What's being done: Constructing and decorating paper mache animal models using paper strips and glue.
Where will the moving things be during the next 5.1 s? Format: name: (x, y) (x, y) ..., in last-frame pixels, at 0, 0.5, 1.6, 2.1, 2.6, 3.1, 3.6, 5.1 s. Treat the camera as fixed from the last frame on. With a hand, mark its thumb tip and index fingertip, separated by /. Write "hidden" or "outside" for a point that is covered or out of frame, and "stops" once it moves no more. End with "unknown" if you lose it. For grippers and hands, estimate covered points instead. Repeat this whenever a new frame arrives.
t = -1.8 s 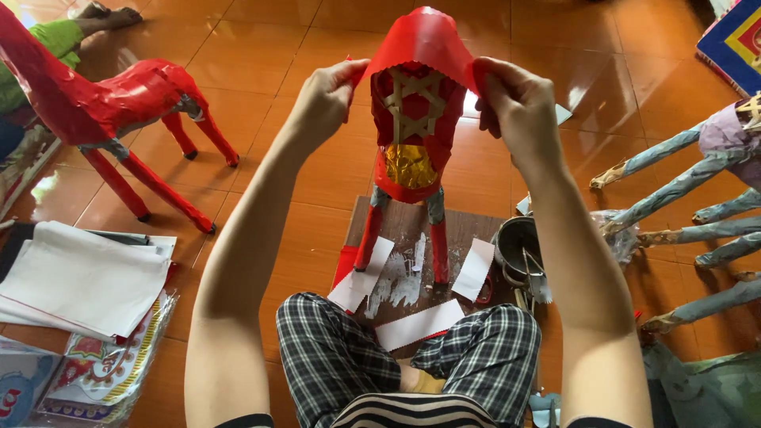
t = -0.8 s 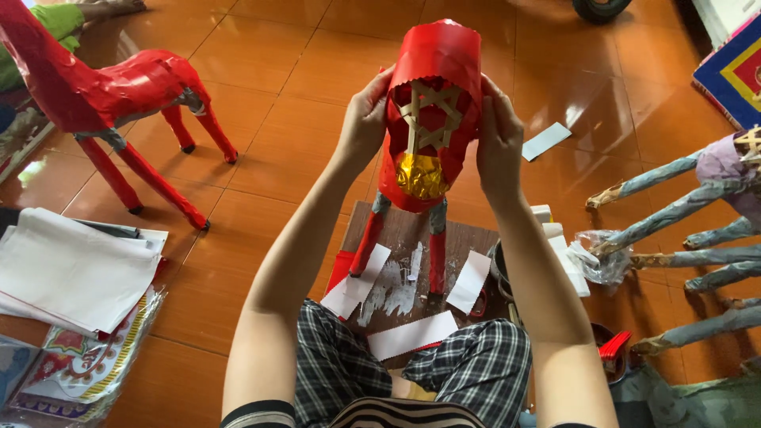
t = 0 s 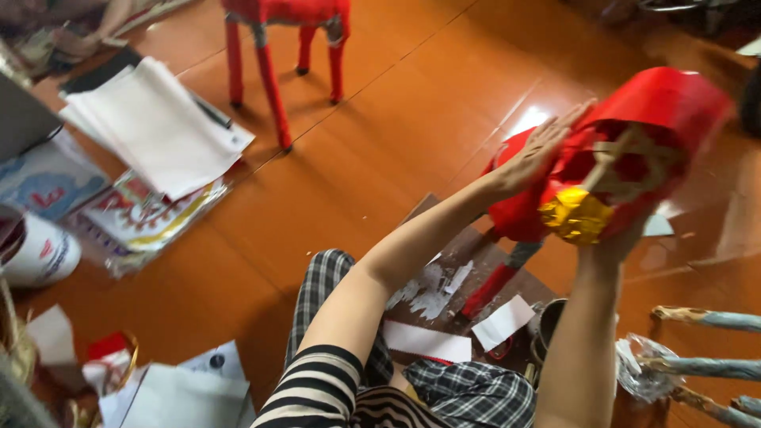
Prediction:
red paper strip with white back: (503, 322) (503, 322) (503, 322) (503, 322) (503, 322) (522, 312) (505, 335) (447, 292)
stack of white-backed red paper strips: (427, 342) (427, 342) (424, 319) (442, 316) (482, 315) (499, 294) stops
thin glue brush: hidden (563, 326) hidden (552, 323) (566, 318) (568, 312) (577, 317) (442, 352)
left hand: (565, 133)/(589, 104) (421, 313)/(415, 309) (411, 319)/(411, 318) (404, 309)/(406, 308) (443, 316)/(449, 309) (509, 325)/(506, 303) (486, 339)/(486, 337) (435, 295)/(441, 300)
right hand: (660, 194)/(639, 160) (534, 333)/(546, 328) (521, 340)/(521, 341) (537, 341)/(528, 334) (548, 338)/(544, 330) (553, 335)/(553, 323) (566, 338)/(559, 330) (455, 362)/(453, 351)

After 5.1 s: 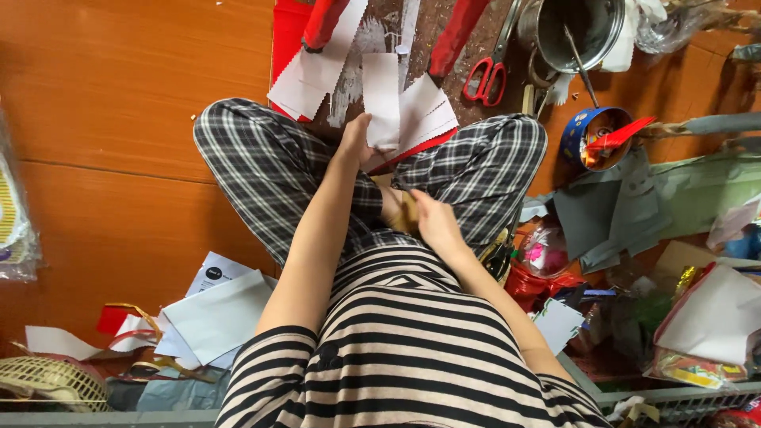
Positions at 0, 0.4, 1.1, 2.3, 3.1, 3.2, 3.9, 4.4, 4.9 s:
red paper strip with white back: (382, 101) (384, 109) (382, 113) (417, 91) (411, 101) (407, 111) (492, 6) hidden outside
thin glue brush: (404, 196) (405, 111) (400, 105) (552, 105) stops
left hand: (369, 116)/(380, 115) (373, 122)/(383, 122) (373, 127)/(387, 125) (401, 100)/(415, 92) (381, 118)/(399, 107) (390, 137)/(382, 89) (365, 43)/(379, 11) unknown
right hand: (422, 201)/(415, 189) (421, 144)/(417, 126) (416, 131)/(413, 114) (438, 152)/(427, 136) (455, 125)/(456, 122) (443, 138)/(447, 132) outside unknown

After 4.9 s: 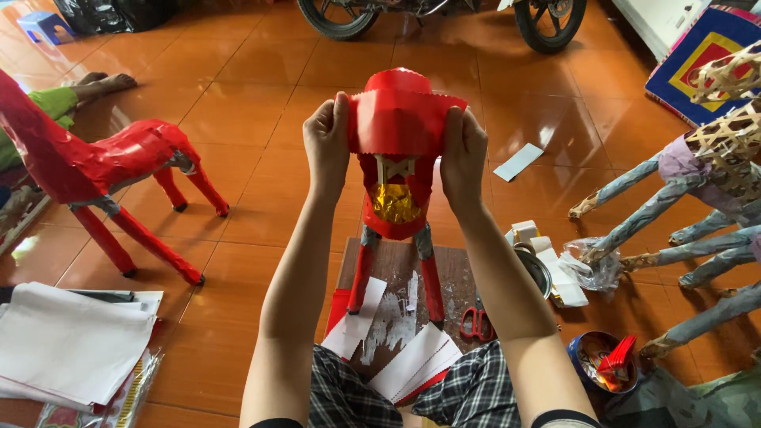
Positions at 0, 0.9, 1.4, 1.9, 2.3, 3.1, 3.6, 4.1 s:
thin glue brush: (533, 305) (533, 305) (533, 305) (533, 305) (533, 305) (525, 278) (496, 298) (503, 284)
left hand: (338, 93)/(354, 117) (352, 98)/(361, 109) (354, 101)/(371, 80) (346, 126)/(364, 97) (322, 222)/(327, 213) (394, 356)/(389, 352) (390, 335)/(382, 323) (395, 335)/(383, 318)
right hand: (456, 108)/(434, 122) (448, 104)/(434, 113) (454, 109)/(448, 83) (455, 145)/(445, 113) (484, 266)/(482, 248) (528, 299)/(527, 290) (493, 311)/(482, 310) (500, 313)/(493, 305)

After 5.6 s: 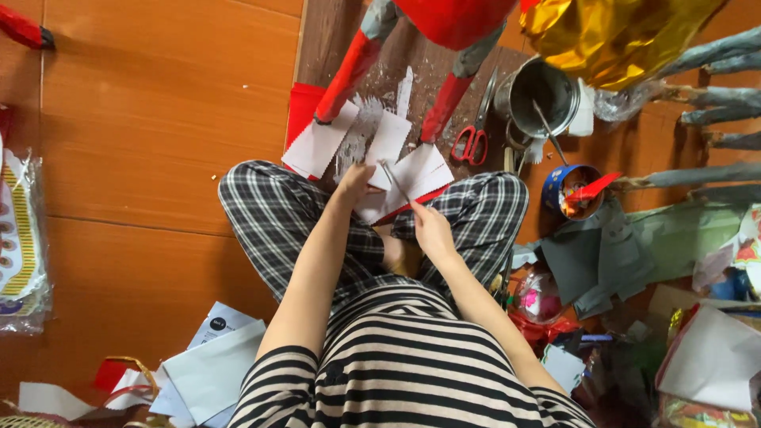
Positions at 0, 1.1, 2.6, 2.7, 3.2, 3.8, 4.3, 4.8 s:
red paper strip with white back: (386, 147) (388, 154) (416, 157) (413, 162) (536, 43) outside outside outside
thin glue brush: (397, 185) (401, 147) (559, 159) stops
left hand: (377, 166)/(382, 167) (379, 172)/(389, 170) (387, 160)/(405, 167) (396, 168)/(398, 149) outside outside outside outside
right hand: (419, 213)/(414, 199) (413, 180)/(405, 160) (428, 172)/(428, 170) (439, 159)/(441, 154) outside outside outside outside

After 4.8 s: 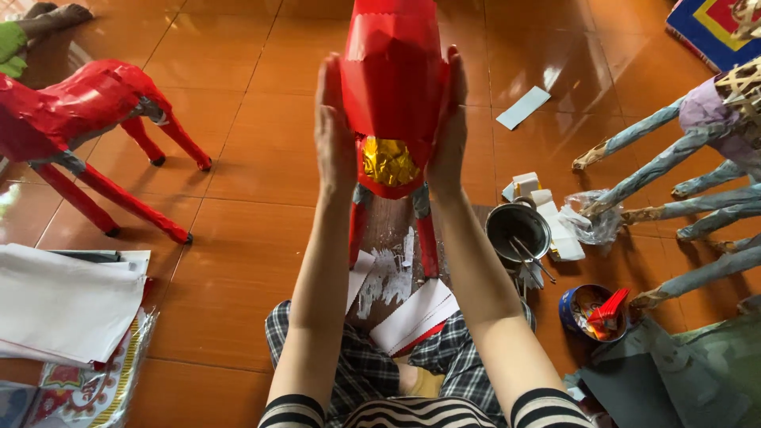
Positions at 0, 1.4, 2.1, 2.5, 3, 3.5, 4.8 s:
long red paper strip with white back: hidden (434, 303) (404, 289) (400, 282) stops
thin glue brush: (524, 260) (534, 231) (505, 247) (452, 297) (396, 258) (414, 327) (419, 260)
left hand: (327, 102)/(330, 65) (405, 321)/(396, 312) (396, 305)/(395, 303) (398, 307)/(399, 301) (399, 308)/(402, 312) (399, 298)/(407, 298) (399, 302)/(407, 300)
right hand: (451, 108)/(458, 62) (547, 254)/(544, 242) (505, 269)/(492, 266) (473, 311)/(459, 315) (419, 280)/(414, 273) (446, 354)/(441, 347) (432, 290)/(424, 269)

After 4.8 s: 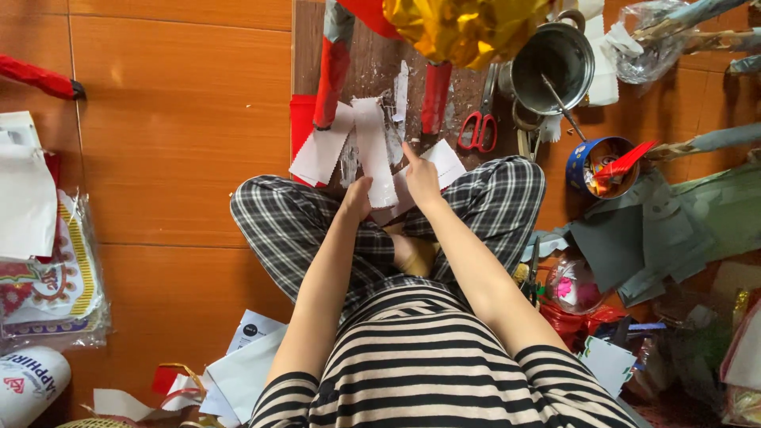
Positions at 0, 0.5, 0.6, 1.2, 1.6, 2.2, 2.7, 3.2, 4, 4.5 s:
long red paper strip with white back: (373, 151) (377, 154) (377, 150) (381, 158) (345, 127) outside outside outside outside outside
thin glue brush: (397, 133) (410, 132) (419, 133) (533, 137) stops
left hand: (373, 178)/(382, 174) (376, 177)/(385, 174) (378, 174)/(388, 170) (367, 153)/(384, 149) (357, 155)/(375, 124) outside outside outside outside outside
right hand: (412, 166)/(402, 141) (426, 167)/(417, 146) (444, 174)/(437, 154) (441, 163)/(435, 139) (388, 164)/(381, 156) outside outside outside outside outside

